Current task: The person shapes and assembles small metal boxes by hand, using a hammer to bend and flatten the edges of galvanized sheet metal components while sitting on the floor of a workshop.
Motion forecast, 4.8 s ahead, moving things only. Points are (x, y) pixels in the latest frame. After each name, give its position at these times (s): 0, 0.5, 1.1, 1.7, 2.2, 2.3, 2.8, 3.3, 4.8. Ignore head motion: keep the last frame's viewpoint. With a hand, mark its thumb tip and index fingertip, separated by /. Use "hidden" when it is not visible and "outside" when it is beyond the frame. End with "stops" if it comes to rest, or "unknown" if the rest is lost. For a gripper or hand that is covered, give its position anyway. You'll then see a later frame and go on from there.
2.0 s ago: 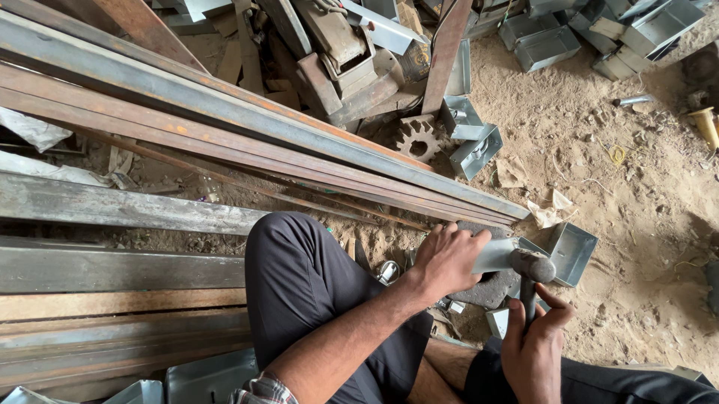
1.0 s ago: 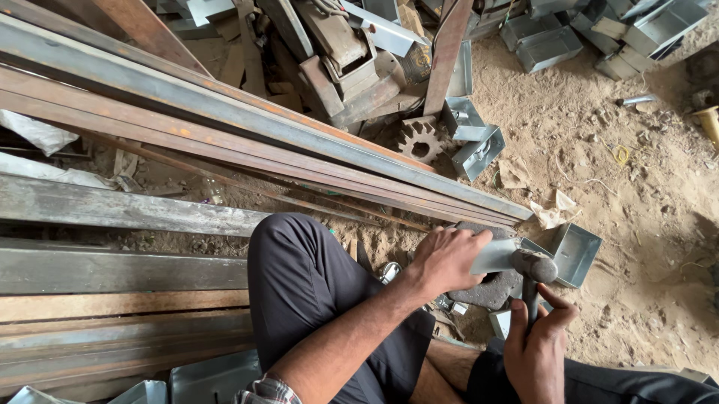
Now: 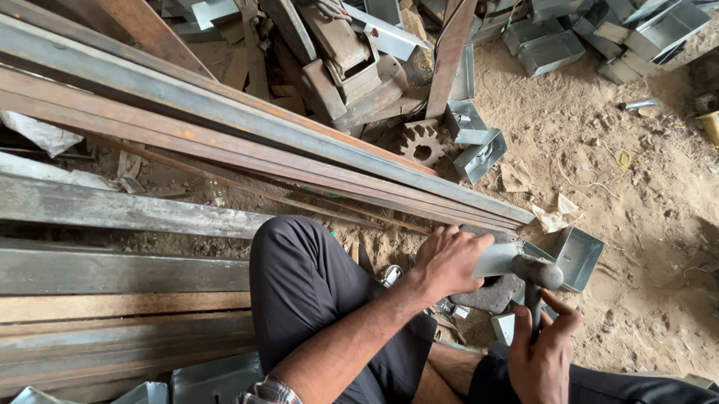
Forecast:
galvanized sheet metal box: (495, 259) (496, 259) (496, 258) (499, 256) (494, 258) (494, 257) (508, 276) (524, 259) (519, 257)
steel hammer: (532, 299) (533, 301) (535, 300) (547, 307) (532, 303) (532, 304) (591, 312) (629, 332) (593, 299)
left hand: (495, 274)/(482, 250) (499, 275)/(483, 247) (480, 272)/(485, 243) (479, 272)/(484, 244) (499, 289)/(489, 238) (500, 289)/(494, 234) (504, 314)/(501, 242) (522, 301)/(518, 219) (515, 300)/(511, 216)
right hand: (523, 309)/(550, 305) (522, 311)/(549, 307) (527, 310)/(553, 306) (533, 312)/(564, 307) (521, 311)/(550, 308) (521, 311)/(547, 307) (585, 319)/(605, 312) (619, 340)/(658, 334) (580, 315)/(614, 299)

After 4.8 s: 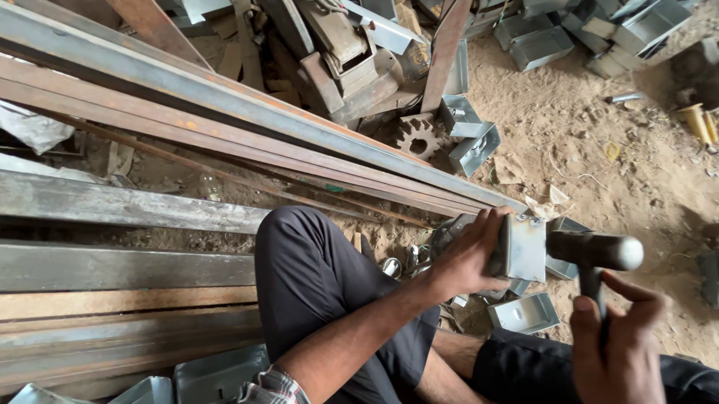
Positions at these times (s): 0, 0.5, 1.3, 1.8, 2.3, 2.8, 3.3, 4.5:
steel hammer: (591, 287) (590, 286) (580, 271) (607, 287) (611, 299) (590, 293) (601, 286) (580, 285)
right hand: (579, 303)/(612, 287) (580, 300)/(611, 289) (575, 286)/(603, 273) (586, 303)/(617, 286) (600, 314)/(639, 301) (591, 305)/(626, 294) (588, 303)/(620, 287) (568, 294)/(605, 284)

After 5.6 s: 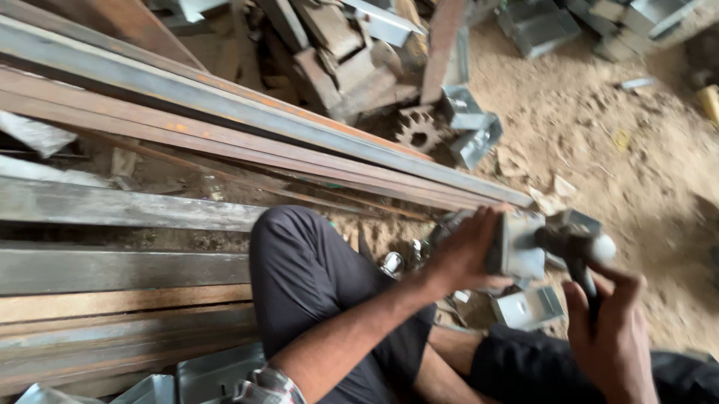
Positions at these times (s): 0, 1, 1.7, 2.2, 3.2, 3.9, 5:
galvanized sheet metal box: (517, 246) (483, 225) (467, 225) (474, 224) (491, 258) (526, 268) (501, 251)
steel hammer: (581, 277) (618, 269) (588, 309) (580, 304) (554, 293) (591, 297) (619, 302)
left hand: (512, 286)/(499, 205) (484, 262)/(478, 189) (430, 192)/(487, 201) (444, 187)/(492, 200) (479, 221)/(483, 222) (518, 309)/(510, 222) (500, 294)/(491, 220)
right hand: (568, 285)/(603, 271) (614, 277)/(624, 266) (602, 288)/(594, 297) (591, 276)/(584, 284) (513, 305)/(531, 273) (557, 296)/(572, 270) (631, 298)/(612, 283)

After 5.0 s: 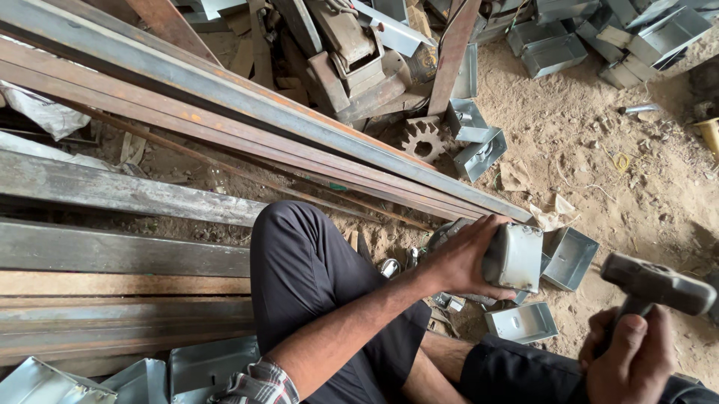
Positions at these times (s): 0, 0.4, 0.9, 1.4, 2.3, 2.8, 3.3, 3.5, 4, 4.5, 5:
steel hammer: (631, 314) (569, 305) (561, 312) (558, 311) (557, 311) (569, 297) (594, 299) (606, 296) (584, 296) (583, 305) (581, 303)
left hand: (509, 301)/(505, 227) (512, 305)/(505, 231) (512, 309)/(502, 236) (512, 308)/(504, 240) (513, 307)/(503, 238) (518, 299)/(503, 217) (509, 299)/(493, 219) (514, 298)/(502, 218) (516, 307)/(503, 234) (518, 307)/(500, 237) (516, 309)/(502, 241)
right hand: (644, 310)/(624, 296) (566, 305)/(578, 284) (548, 309)/(562, 288) (544, 308)/(559, 280) (536, 307)/(557, 282) (549, 300)/(588, 287) (590, 304)/(620, 287) (588, 302)/(623, 290) (569, 303)/(603, 294) (569, 313)/(602, 303) (568, 311)/(601, 301)

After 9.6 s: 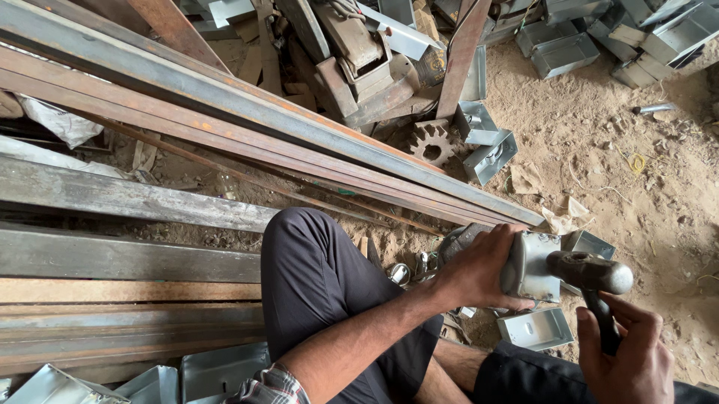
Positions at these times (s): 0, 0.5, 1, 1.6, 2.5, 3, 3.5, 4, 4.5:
galvanized sheet metal box: (532, 266) (532, 265) (532, 265) (531, 265) (523, 264) (524, 254) (531, 274) (533, 269) (524, 247)
steel hammer: (598, 307) (598, 307) (598, 306) (599, 306) (673, 315) outside (644, 247) (613, 247) (579, 235)
left hand: (529, 314)/(515, 240) (527, 312)/(513, 241) (528, 313)/(516, 239) (520, 306)/(521, 220) (490, 226)/(524, 250) (504, 229)/(532, 242) (501, 235)/(525, 233) (486, 201)/(530, 242) (508, 295)/(532, 204)
right hand: (582, 316)/(621, 305) (582, 314)/(621, 303) (582, 315)/(621, 304) (583, 314)/(619, 301) (655, 306)/(704, 310) (685, 267)/(709, 272) (591, 245)/(620, 242) (572, 253)/(590, 241) (554, 243)/(573, 228)

